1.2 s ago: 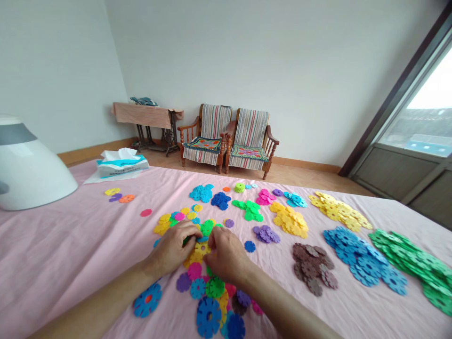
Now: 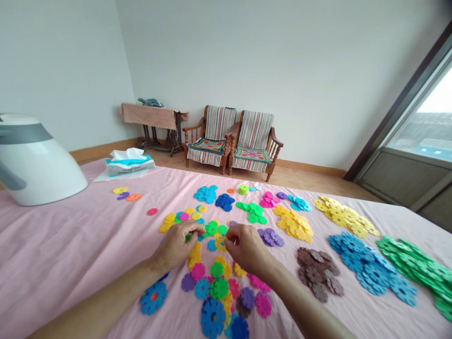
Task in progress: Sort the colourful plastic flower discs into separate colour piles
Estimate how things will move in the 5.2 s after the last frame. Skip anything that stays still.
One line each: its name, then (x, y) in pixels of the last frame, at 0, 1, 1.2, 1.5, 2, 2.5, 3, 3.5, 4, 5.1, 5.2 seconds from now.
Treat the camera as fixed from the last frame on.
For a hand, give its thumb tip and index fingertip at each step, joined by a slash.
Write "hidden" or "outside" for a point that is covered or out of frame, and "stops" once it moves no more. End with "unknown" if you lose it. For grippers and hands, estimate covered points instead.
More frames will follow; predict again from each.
yellow flower disc: (220, 263) (220, 263) (220, 263) (220, 263) (224, 262) (294, 219) hidden hidden hidden hidden hidden
right hand: (231, 240)/(228, 247) (272, 208)/(272, 213) (256, 217)/(255, 222) (235, 253)/(229, 252) (230, 271)/(222, 263) (295, 216)/(293, 217) (282, 212)/(281, 208) (274, 207)/(278, 208) (281, 209)/(279, 210) (249, 278)/(239, 267) (249, 279)/(239, 268)

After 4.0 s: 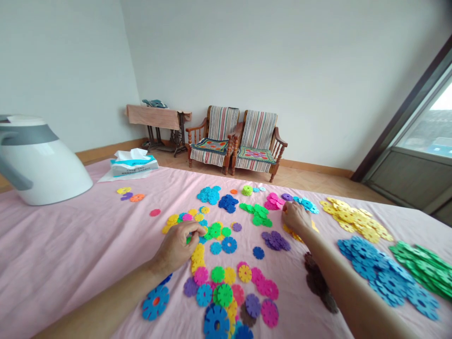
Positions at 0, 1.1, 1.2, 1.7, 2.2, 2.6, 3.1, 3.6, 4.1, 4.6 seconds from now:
yellow flower disc: (245, 273) (244, 273) (244, 274) (288, 220) hidden hidden hidden hidden hidden hidden
yellow flower disc: (230, 276) (230, 276) (230, 276) (230, 276) (230, 276) (230, 276) (241, 261) (314, 229) hidden hidden
green flower disc: (223, 295) (223, 295) (223, 295) (223, 295) (223, 295) (223, 295) (223, 295) (223, 295) (223, 295) (240, 269)
right hand: (286, 211)/(284, 212) (255, 285)/(244, 273) (254, 286)/(243, 273) (290, 221)/(290, 222) (304, 218)/(301, 219) (243, 279)/(233, 273) (250, 259)/(248, 261) (315, 223)/(313, 222) (256, 265)/(249, 271) (242, 276)/(232, 265)

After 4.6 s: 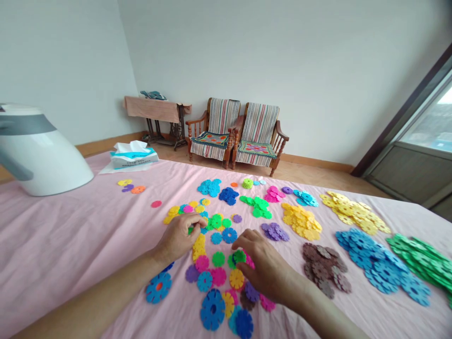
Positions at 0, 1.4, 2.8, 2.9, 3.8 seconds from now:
yellow flower disc: (237, 279) (314, 220) hidden hidden hidden
yellow flower disc: (228, 303) (228, 303) (284, 220) (303, 216) hidden
right hand: (241, 263)/(232, 254) (313, 216)/(313, 216) (285, 217)/(285, 219) (303, 212)/(302, 212) (283, 217)/(282, 219)

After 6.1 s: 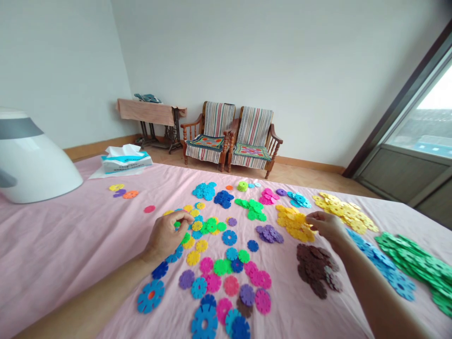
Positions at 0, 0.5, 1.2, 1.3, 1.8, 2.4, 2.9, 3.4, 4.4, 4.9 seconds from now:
yellow flower disc: (201, 245) (201, 245) (202, 246) (202, 246) (247, 219) (306, 217) hidden hidden hidden hidden
left hand: (187, 220)/(194, 220) (187, 220)/(194, 220) (187, 220)/(194, 223) (187, 220)/(194, 223) (188, 220)/(194, 222) (187, 220)/(194, 222) (187, 223)/(195, 225) (194, 229)/(203, 229) (191, 225)/(200, 224) (189, 222)/(198, 222)
right hand: (307, 219)/(307, 220) (312, 212)/(312, 213) (211, 250)/(201, 249) (209, 249)/(201, 247) (249, 220)/(248, 220) (306, 211)/(305, 212) (245, 223)/(239, 223) (217, 239)/(211, 234) (243, 223)/(232, 226) (231, 245)/(226, 243)

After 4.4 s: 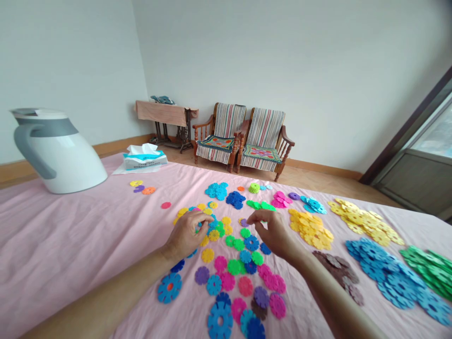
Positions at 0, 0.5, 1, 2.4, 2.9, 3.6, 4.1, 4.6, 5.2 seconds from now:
green flower disc: (239, 244) (240, 244) (264, 208) hidden hidden hidden hidden hidden hidden
small purple flower disc: (244, 222) (244, 222) (244, 222) (284, 226) hidden hidden hidden hidden hidden
purple flower disc: (261, 297) (261, 297) (261, 297) (261, 297) (261, 297) (256, 293) (284, 234) hidden hidden
right hand: (256, 224)/(246, 226) (244, 245)/(240, 243) (268, 208)/(265, 208) (285, 224)/(286, 225) (284, 232)/(282, 234) (265, 296)/(253, 284) (289, 232)/(288, 232) (291, 234)/(290, 234) (276, 287)/(270, 272)

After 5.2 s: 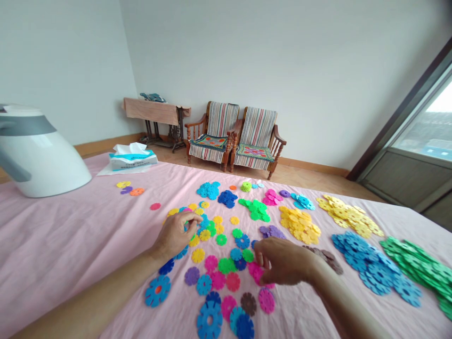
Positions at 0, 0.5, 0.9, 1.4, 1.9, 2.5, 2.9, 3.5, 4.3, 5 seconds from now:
medium blue flower disc: (242, 241) (242, 241) (242, 241) (242, 241) (242, 241) (242, 241) (242, 241) (242, 241) (245, 247) (266, 226)
pink flower disc: (261, 276) (261, 274) (260, 238) (275, 198) (270, 195) hidden hidden hidden hidden hidden
right hand: (265, 284)/(260, 269) (268, 278)/(264, 271) (263, 240)/(268, 240) (274, 197)/(275, 201) (271, 192)/(272, 197) (256, 253)/(258, 264) (257, 250)/(252, 250) (244, 244)/(246, 238) (255, 242)/(251, 240) (271, 224)/(271, 226)

